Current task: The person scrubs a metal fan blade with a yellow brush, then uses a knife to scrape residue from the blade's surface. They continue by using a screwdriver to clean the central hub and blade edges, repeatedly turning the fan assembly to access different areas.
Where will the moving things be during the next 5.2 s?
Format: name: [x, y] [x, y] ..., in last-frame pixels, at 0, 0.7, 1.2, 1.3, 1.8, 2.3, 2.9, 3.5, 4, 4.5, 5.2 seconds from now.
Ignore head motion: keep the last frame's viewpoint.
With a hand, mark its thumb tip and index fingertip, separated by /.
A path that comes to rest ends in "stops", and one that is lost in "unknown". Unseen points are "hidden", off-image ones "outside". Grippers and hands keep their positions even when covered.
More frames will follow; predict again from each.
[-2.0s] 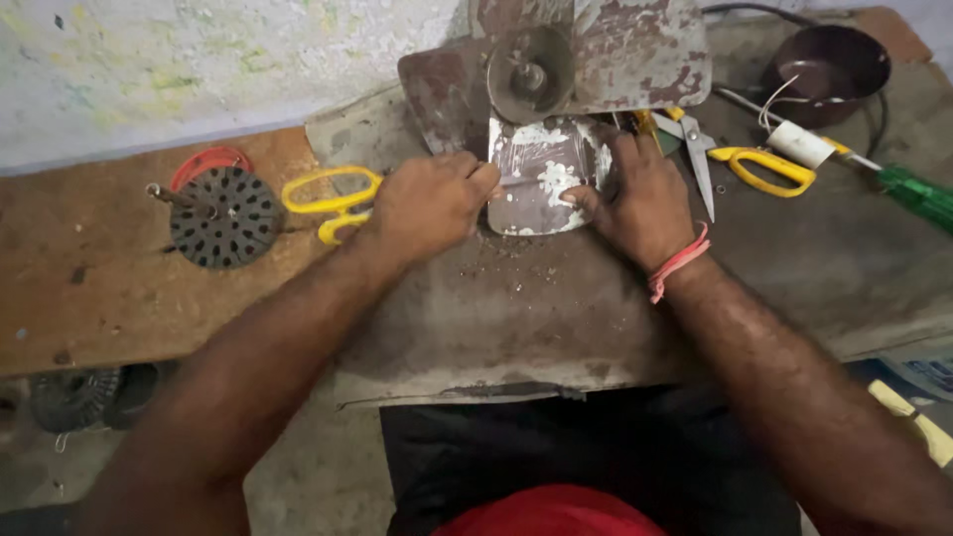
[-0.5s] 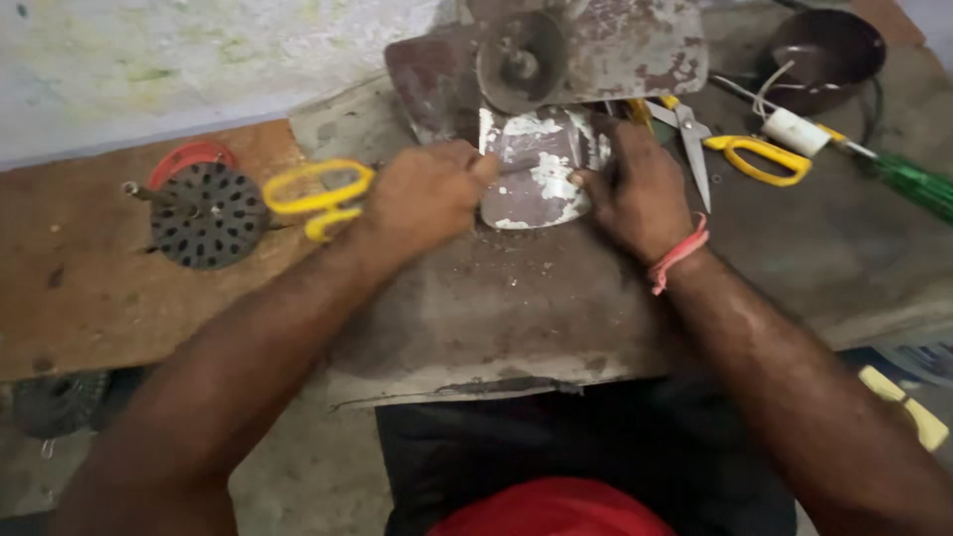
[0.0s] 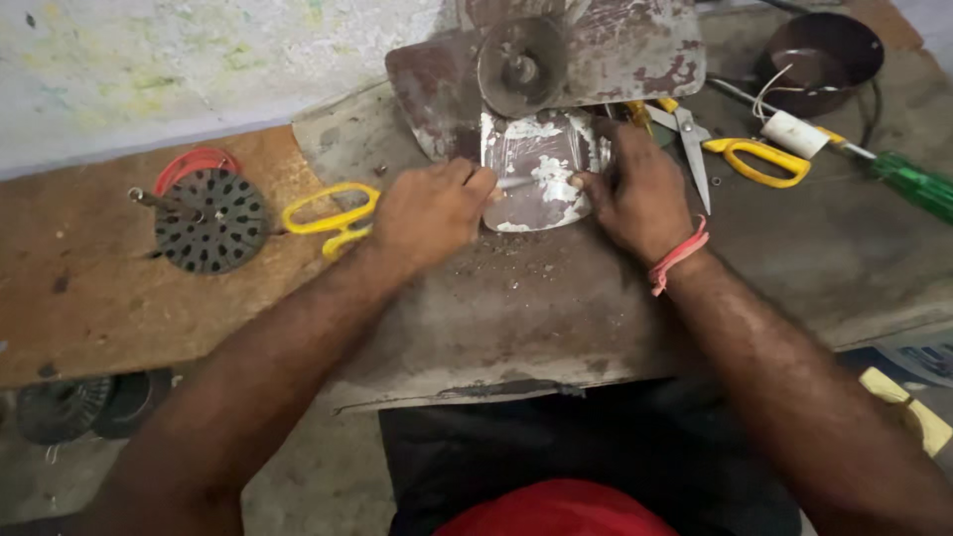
yellow-handled scissors: [357, 214] [354, 202] [386, 231] [381, 228] [376, 207] [380, 217] [391, 215] [390, 209] [388, 207] [377, 194] [376, 188]
left hand: [487, 195]/[480, 184] [497, 191]/[483, 189] [495, 228]/[497, 218] [495, 238]/[496, 228] [500, 214]/[506, 201] [495, 231]/[497, 219] [502, 227]/[510, 209] [506, 215]/[524, 200] [499, 215]/[512, 200] [496, 203]/[517, 178] [496, 198]/[506, 182]

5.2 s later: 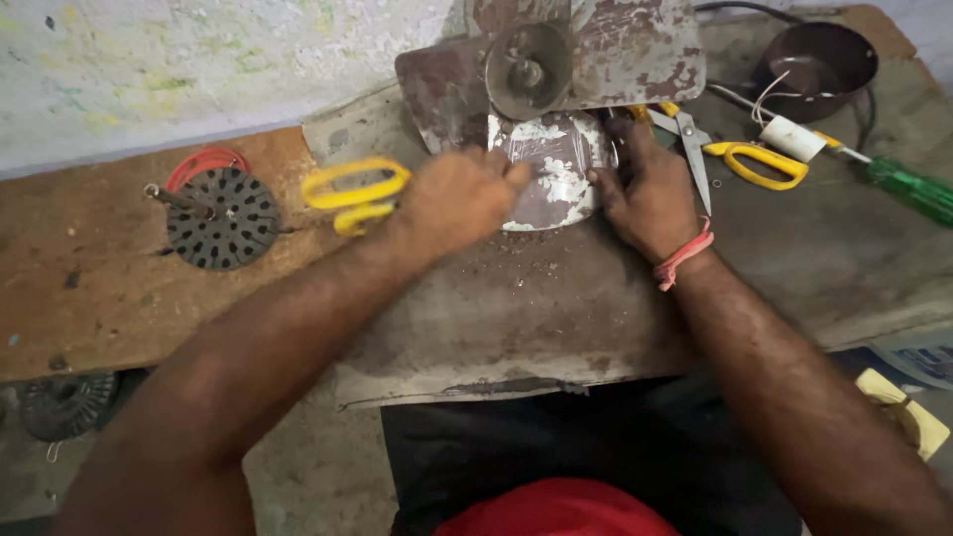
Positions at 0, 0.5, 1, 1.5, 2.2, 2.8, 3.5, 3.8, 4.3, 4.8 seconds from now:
yellow-handled scissors: [381, 194] [383, 199] [386, 212] [381, 216] [371, 219] [375, 209] [385, 236] [386, 223] [385, 208] [358, 181]
left hand: [498, 204]/[508, 188] [506, 202]/[511, 192] [494, 218]/[501, 205] [498, 221]/[501, 206] [493, 215]/[496, 208] [486, 207]/[495, 193] [492, 229]/[496, 217] [495, 224]/[498, 210] [493, 237]/[504, 222] [469, 207]/[481, 192]

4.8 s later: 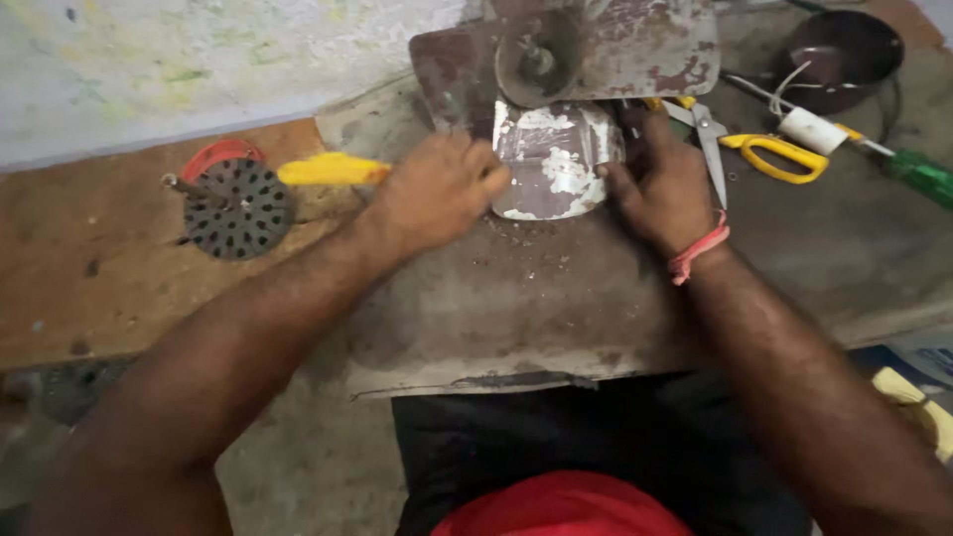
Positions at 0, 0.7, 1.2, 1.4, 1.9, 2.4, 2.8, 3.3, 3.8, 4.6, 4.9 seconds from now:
yellow-handled scissors: [362, 173] [389, 203] [355, 205] [493, 147] [592, 217] [792, 245] [715, 215] [696, 204] [685, 207] [667, 218] [664, 229]
left hand: [473, 200]/[485, 184] [493, 224]/[492, 215] [481, 228]/[492, 206] [501, 142]/[503, 108] [557, 169]/[545, 151] [419, 117]/[432, 123] [493, 128]/[513, 141] [504, 137]/[512, 159] stops
right hand: [602, 171]/[626, 123] [605, 172]/[625, 120] [602, 172]/[624, 122] [599, 165]/[616, 134] [602, 254]/[606, 228] [642, 204]/[641, 191] [598, 184]/[577, 143] [570, 159]/[565, 127] [568, 175]/[561, 145] [557, 172]/[547, 132] [549, 174]/[545, 137]

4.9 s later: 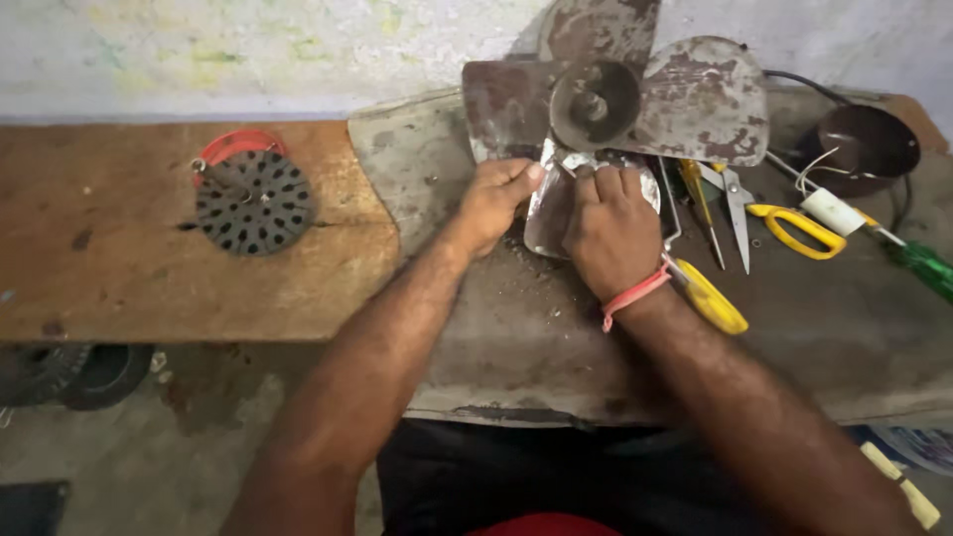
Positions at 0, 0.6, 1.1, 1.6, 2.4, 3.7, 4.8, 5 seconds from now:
yellow-handled scissors: [691, 281] [696, 266] [717, 261] [739, 256] [715, 298] [748, 284] [743, 299] [735, 298]
right hand: [584, 212]/[584, 176] [582, 218]/[580, 176] [586, 231]/[578, 212] [610, 226]/[605, 208] [595, 262]/[588, 239] [621, 238]/[619, 224] [606, 256]/[605, 232] [610, 231]/[610, 221]

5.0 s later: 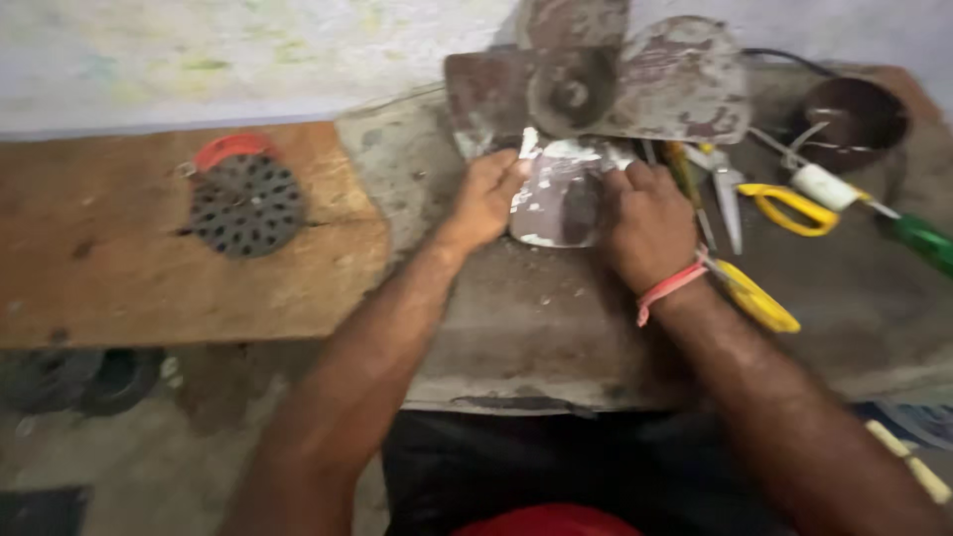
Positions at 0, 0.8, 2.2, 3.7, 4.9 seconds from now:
yellow-handled scissors: [727, 277] [690, 257] [764, 265] [788, 246] [753, 227]
metal fan blade assembly: [572, 94] [563, 84] [557, 43] [571, 27] [544, 15]
left hand: [527, 162]/[523, 183] [522, 154]/[527, 175] [522, 31]/[496, 38] [609, 92]/[639, 61] [640, 60]/[641, 30]
right hand: [599, 215]/[599, 205] [563, 248]/[548, 226] [632, 216]/[643, 213] [656, 159]/[661, 151] [621, 147]/[624, 141]

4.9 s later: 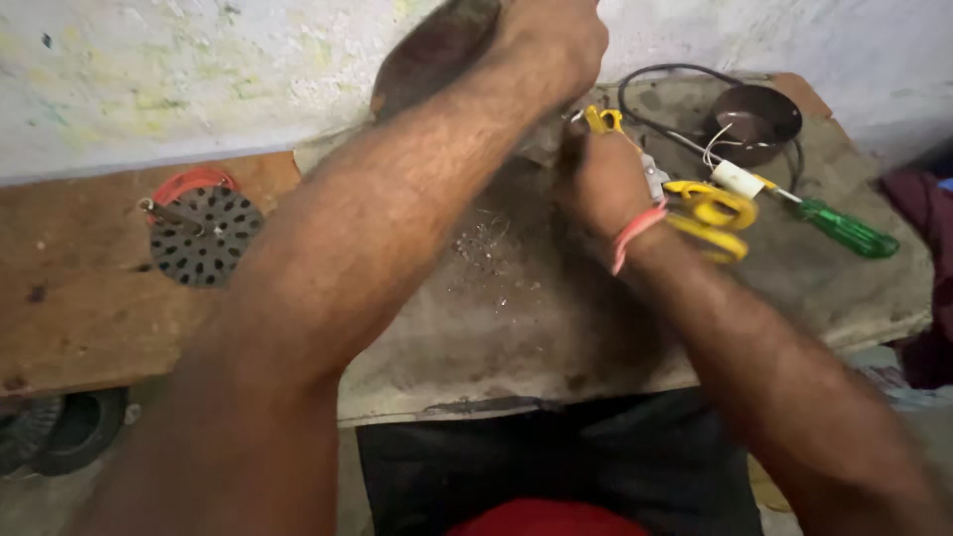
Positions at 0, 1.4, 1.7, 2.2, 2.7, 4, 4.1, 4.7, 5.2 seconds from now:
yellow-handled scissors: [685, 220] [693, 192] [700, 199] [701, 193] [681, 214] [704, 211] [673, 232] [686, 231] [679, 241]
metal fan blade assembly: [484, 52] [484, 54] [509, 79] [523, 83] [522, 85] [516, 88] stops
left hand: [571, 85]/[569, 60] [568, 78]/[549, 63] [534, 19]/[522, 27] [502, 32]/[492, 43] [490, 38]/[481, 30] [492, 39]/[480, 21] [494, 36]/[492, 3] [489, 45]/[493, 16] [496, 48]/[495, 30]
right hand: [564, 160]/[566, 155] [567, 139]/[574, 139] [566, 152]/[576, 150] [583, 132]/[587, 124] [565, 138]/[576, 136] [576, 151]/[573, 122] [565, 173]/[558, 156] [560, 187]/[556, 184] [553, 187]/[549, 166]

